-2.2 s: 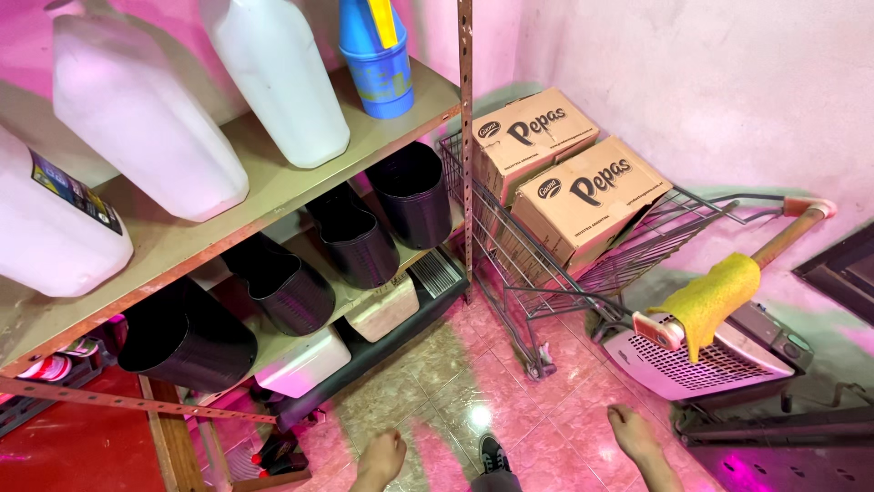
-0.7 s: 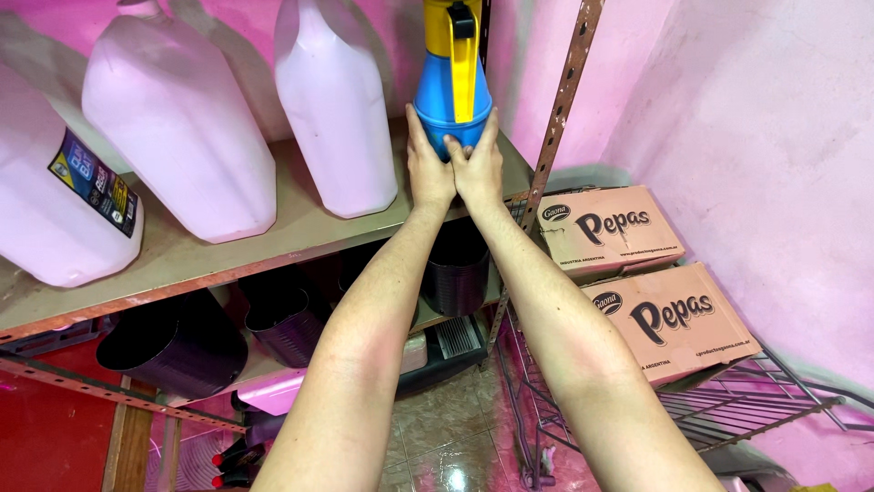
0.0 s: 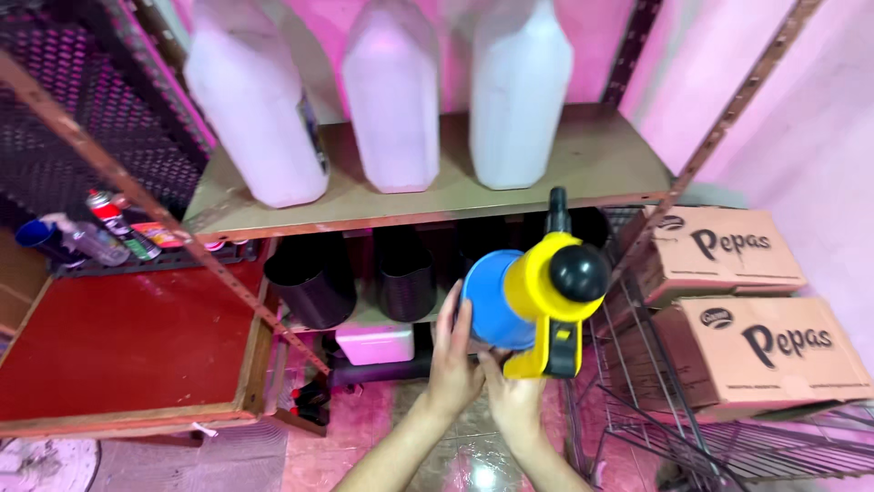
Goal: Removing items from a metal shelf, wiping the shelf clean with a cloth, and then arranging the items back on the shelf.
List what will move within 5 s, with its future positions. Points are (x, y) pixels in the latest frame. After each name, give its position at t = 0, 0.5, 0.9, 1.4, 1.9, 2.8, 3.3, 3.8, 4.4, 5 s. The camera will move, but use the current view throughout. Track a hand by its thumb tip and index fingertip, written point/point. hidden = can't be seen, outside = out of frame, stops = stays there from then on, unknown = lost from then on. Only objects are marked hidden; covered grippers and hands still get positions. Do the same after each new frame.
blue and yellow pump sprayer: (530, 294) (245, 389) (202, 323) (218, 278) (213, 254) (202, 259) stops
translucent white plastic jug: (516, 96) (516, 96) (516, 96) (516, 96) (516, 96) (516, 96) (516, 96) (539, 71) (538, 77) (390, 210)
left hand: (505, 345)/(467, 302) (272, 414)/(212, 402) (231, 359)/(179, 332) (243, 312)/(199, 286) (245, 291)/(201, 263) (402, 332)/(389, 308) (529, 188)/(492, 153) (517, 138)/(473, 105) (520, 126)/(479, 99) (412, 299)/(355, 271)
right hand: (482, 352)/(507, 335) (243, 425)/(278, 357) (208, 358)/(239, 298) (229, 314)/(259, 267) (233, 295)/(254, 257) (439, 354)/(466, 332) (545, 194)/(580, 164) (538, 119)/(578, 93) (528, 118)/(570, 93) (412, 295)/(456, 234)

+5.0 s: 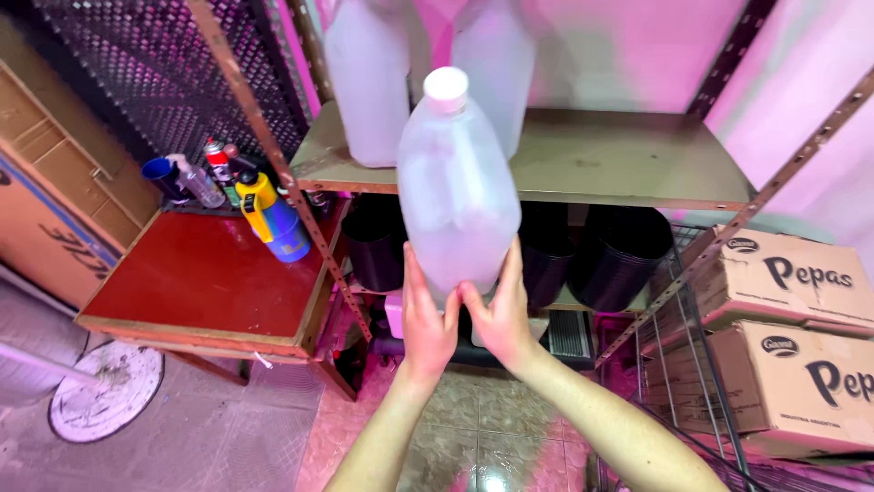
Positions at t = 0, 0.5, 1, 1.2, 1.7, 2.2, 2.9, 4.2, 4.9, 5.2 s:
translucent white plastic jug: (457, 194) (241, 291) (220, 260) (226, 250) (220, 232) (210, 237) stops
translucent white plastic jug: (494, 68) (494, 68) (494, 68) (494, 68) (494, 68) (494, 68) (494, 68) (500, 79) (442, 100) (286, 106)
left hand: (460, 286)/(412, 250) (281, 350)/(235, 339) (249, 314)/(212, 297) (254, 303)/(217, 280) (248, 280)/(217, 258) (233, 281)/(204, 269) (322, 258)/(294, 230) (493, 131)/(456, 103) (438, 180)/(392, 142) (317, 207)/(246, 172)
right hand: (461, 281)/(512, 229) (283, 347)/(313, 293) (245, 313)/(273, 272) (237, 303)/(272, 263) (227, 285)/(263, 246) (228, 274)/(254, 255) (330, 271)/(346, 224) (498, 128)/(540, 107) (446, 186)/(499, 146) (331, 210)/(377, 155)

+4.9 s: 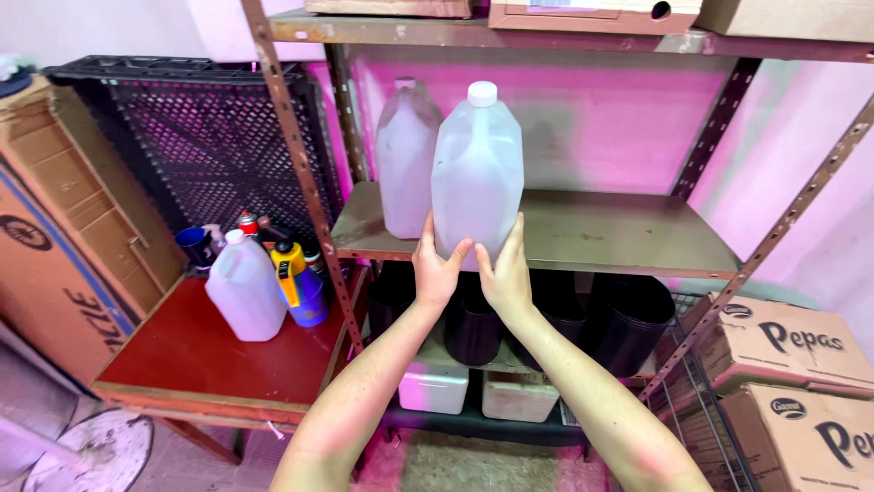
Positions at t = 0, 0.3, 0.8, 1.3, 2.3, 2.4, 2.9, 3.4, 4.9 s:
translucent white plastic jug: (477, 175) (361, 177) (141, 318) (179, 337) (190, 302) (182, 297) stops
white plastic jug with dark label: (406, 161) (406, 161) (406, 161) (406, 161) (406, 161) (406, 161) (406, 161) (406, 161) (354, 222)
left hand: (470, 239)/(430, 207) (374, 259)/(315, 230) (178, 368)/(110, 369) (201, 375)/(158, 373) (206, 341)/(166, 343) (206, 345)/(166, 349) (288, 398)/(289, 395) (411, 295)/(397, 274) (370, 286)/(317, 265)
right hand: (478, 244)/(521, 211) (382, 262)/(423, 217) (183, 368)/(208, 321) (197, 371)/(225, 338) (206, 329)/(243, 321) (206, 326)/(235, 322) (291, 339)/(286, 350) (416, 285)/(428, 268) (369, 281)/(409, 237)

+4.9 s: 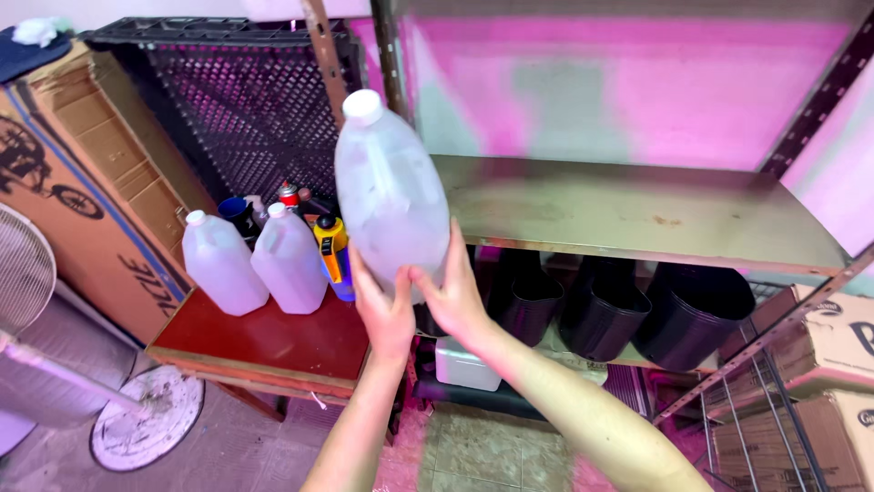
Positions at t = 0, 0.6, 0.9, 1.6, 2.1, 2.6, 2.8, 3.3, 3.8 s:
white plastic jug with dark label: (391, 194) (278, 333) (276, 341) (262, 315) (258, 323) stops
left hand: (407, 266)/(351, 241) (296, 377)/(243, 376) (284, 379)/(235, 374) (264, 353)/(216, 342) (258, 374)/(218, 362) (415, 411)/(415, 398) (501, 469)/(504, 460) outside outside
right hand: (408, 262)/(451, 213) (300, 372)/(321, 328) (292, 377)/(308, 339) (268, 341)/(279, 310) (282, 355)/(282, 323) (455, 393)/(450, 377) (611, 443)/(610, 419) outside outside

